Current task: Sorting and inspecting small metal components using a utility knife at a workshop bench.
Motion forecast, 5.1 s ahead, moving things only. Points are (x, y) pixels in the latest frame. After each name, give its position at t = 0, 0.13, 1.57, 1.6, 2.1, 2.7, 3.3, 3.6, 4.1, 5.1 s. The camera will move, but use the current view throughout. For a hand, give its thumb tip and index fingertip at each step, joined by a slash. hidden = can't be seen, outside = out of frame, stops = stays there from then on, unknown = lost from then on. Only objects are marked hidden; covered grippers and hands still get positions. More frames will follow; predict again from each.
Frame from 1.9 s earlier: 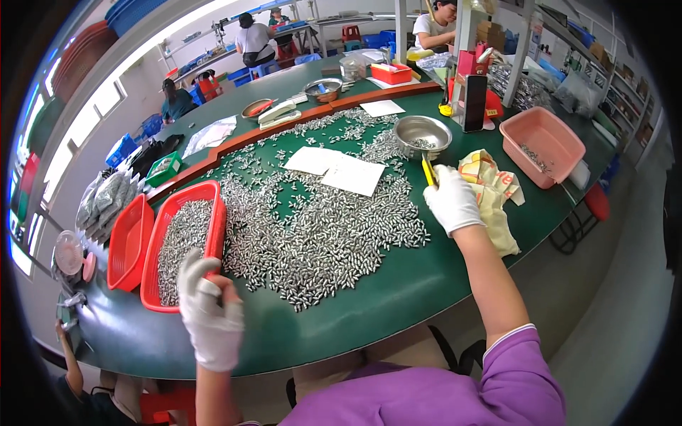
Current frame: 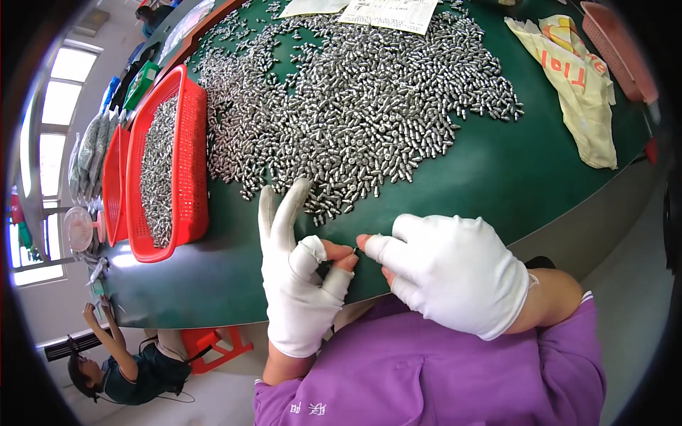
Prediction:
yellow utility knife: hidden hidden (504, 115) (521, 107) (552, 113) stops
small silver metal component: (355, 251) (354, 253) (313, 249) (312, 248) (330, 267) hidden hidden hidden hidden hidden
left hand: (343, 259)/(326, 261) (344, 260)/(327, 263) (315, 254)/(299, 247) (315, 254)/(298, 249) (332, 272)/(310, 268) (309, 250)/(309, 237) (246, 182)/(248, 165) (258, 174)/(270, 159) (284, 169)/(317, 159) (317, 179)/(334, 188)
right hand: (395, 272)/(380, 246) (396, 275)/(382, 248) (496, 127)/(496, 80) (509, 115)/(510, 75) (417, 259)/(396, 229) (347, 271)/(338, 248) (345, 124)/(340, 95) (367, 117)/(359, 100) (370, 143)/(367, 133) (347, 182)/(342, 165)

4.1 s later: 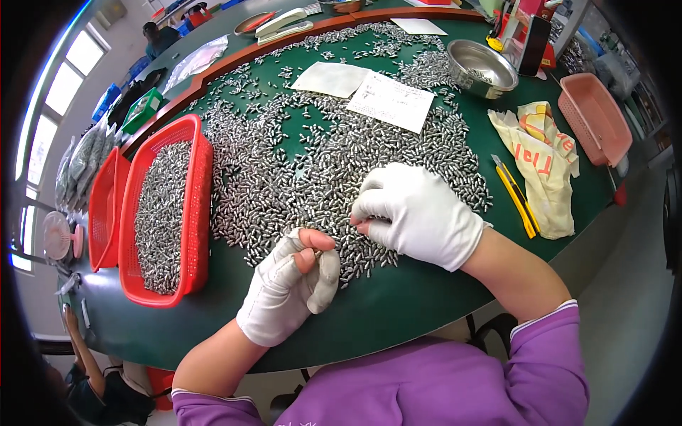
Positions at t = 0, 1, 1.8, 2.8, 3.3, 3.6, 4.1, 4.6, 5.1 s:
small silver metal component: hidden hidden hidden (336, 263) (320, 255) (319, 255) (322, 256) (320, 255) hidden
left hand: (300, 250)/(324, 242) (328, 261)/(335, 265) (328, 261)/(340, 263) (330, 263)/(335, 262) (313, 256)/(328, 256) (312, 252)/(328, 255) (314, 255)/(332, 255) (317, 253)/(332, 248) (323, 262)/(338, 259)
right hand: (366, 228)/(363, 219) (347, 262)/(345, 249) (349, 262)/(337, 250) (352, 257)/(341, 243) (360, 223)/(354, 210) (362, 255)/(359, 243) (364, 253)/(360, 241) (364, 250)/(360, 240) (353, 255)/(349, 238)

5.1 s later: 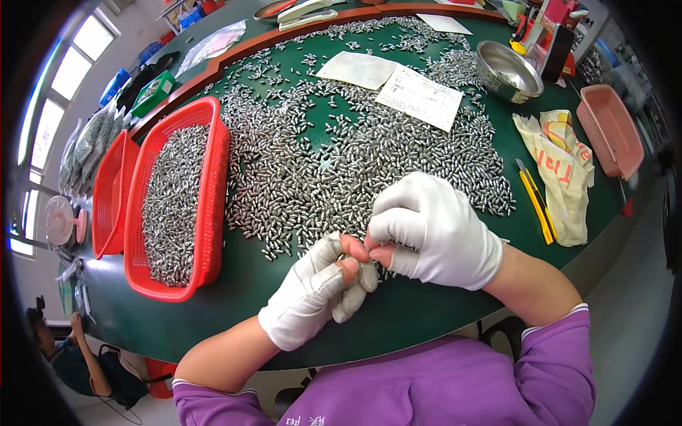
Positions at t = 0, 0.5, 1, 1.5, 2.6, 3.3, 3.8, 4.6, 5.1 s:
left hand: (351, 259)/(363, 256) (357, 257)/(364, 262) (349, 256)/(363, 260) (346, 256)/(364, 248) (353, 256)/(360, 255) (353, 257)/(363, 257) (351, 255)/(360, 260) (343, 252)/(363, 257) (329, 235)/(373, 236)
right hand: (380, 253)/(378, 236) (375, 259)/(370, 243) (380, 245)/(375, 230) (383, 235)/(376, 219) (371, 259)/(369, 246) (370, 255)/(368, 242) (373, 255)/(371, 243) (387, 225)/(385, 216) (389, 217)/(392, 209)

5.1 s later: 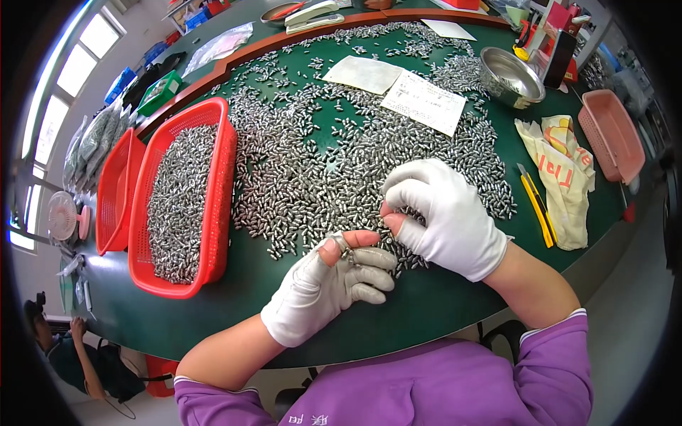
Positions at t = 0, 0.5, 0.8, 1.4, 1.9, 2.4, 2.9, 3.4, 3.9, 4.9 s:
left hand: (335, 235)/(377, 237) (353, 259)/(378, 227) (350, 251)/(369, 221) (339, 251)/(362, 227) (346, 256)/(366, 226) (357, 257)/(370, 232) (355, 257)/(365, 233) (350, 257)/(358, 230) (359, 259)/(369, 233) (360, 266)/(369, 254)
right hand: (393, 219)/(396, 212) (381, 249)/(375, 233) (382, 249)/(380, 235) (372, 274)/(367, 249) (376, 260)/(371, 238) (372, 263)/(367, 245) (371, 261)/(364, 241) (374, 258)/(359, 223) (375, 260)/(361, 236) (381, 253)/(380, 237)

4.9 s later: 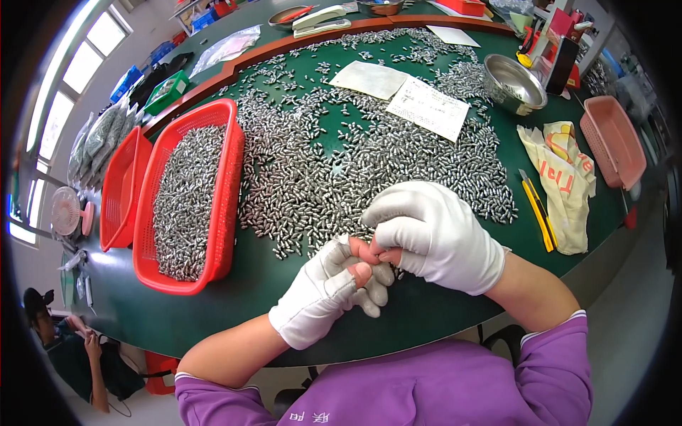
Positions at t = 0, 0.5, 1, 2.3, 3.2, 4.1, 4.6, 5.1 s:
left hand: (364, 266)/(373, 255) (365, 264)/(373, 262) (350, 252)/(369, 248) (355, 247)/(366, 250) (354, 250)/(366, 255) (351, 251)/(364, 254) (369, 269)/(367, 263) (363, 266)/(363, 266)
right hand: (385, 254)/(384, 238) (382, 252)/(377, 234) (396, 221)/(392, 205) (379, 245)/(379, 227) (376, 260)/(374, 245) (381, 255)/(374, 239) (382, 271)/(384, 256) (381, 267)/(380, 251)

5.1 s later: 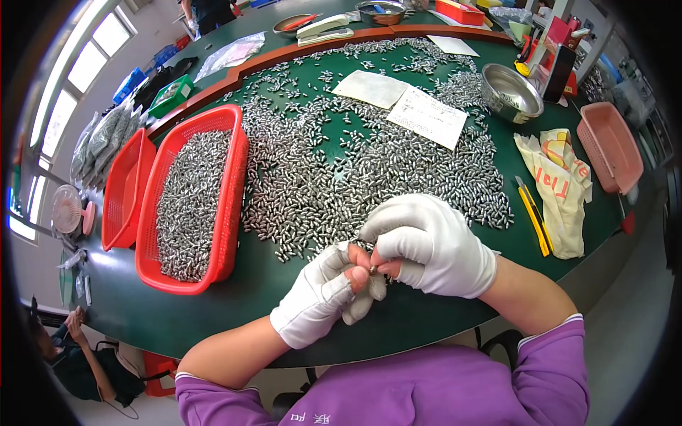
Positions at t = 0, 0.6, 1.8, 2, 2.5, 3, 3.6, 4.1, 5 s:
yellow utility knife: (534, 217) (534, 217) (534, 217) (534, 217) (547, 199) (457, 338) (405, 334) stops
small silver metal component: hidden hidden (343, 249) (342, 294) (364, 303) (371, 309) (380, 324) stops
left hand: (364, 269)/(363, 269) (357, 258)/(364, 261) (341, 255)/(335, 246) (341, 296)/(335, 285) (358, 309)/(355, 301) (362, 315)/(363, 311) (371, 331)/(370, 328) (378, 332)/(374, 337) (375, 333)/(370, 334)
right hand: (381, 269)/(381, 254) (376, 276)/(375, 259) (436, 162)/(434, 145) (507, 187)/(511, 171) (541, 196)/(553, 188) (458, 349)/(461, 316) (431, 361)/(411, 329) stops

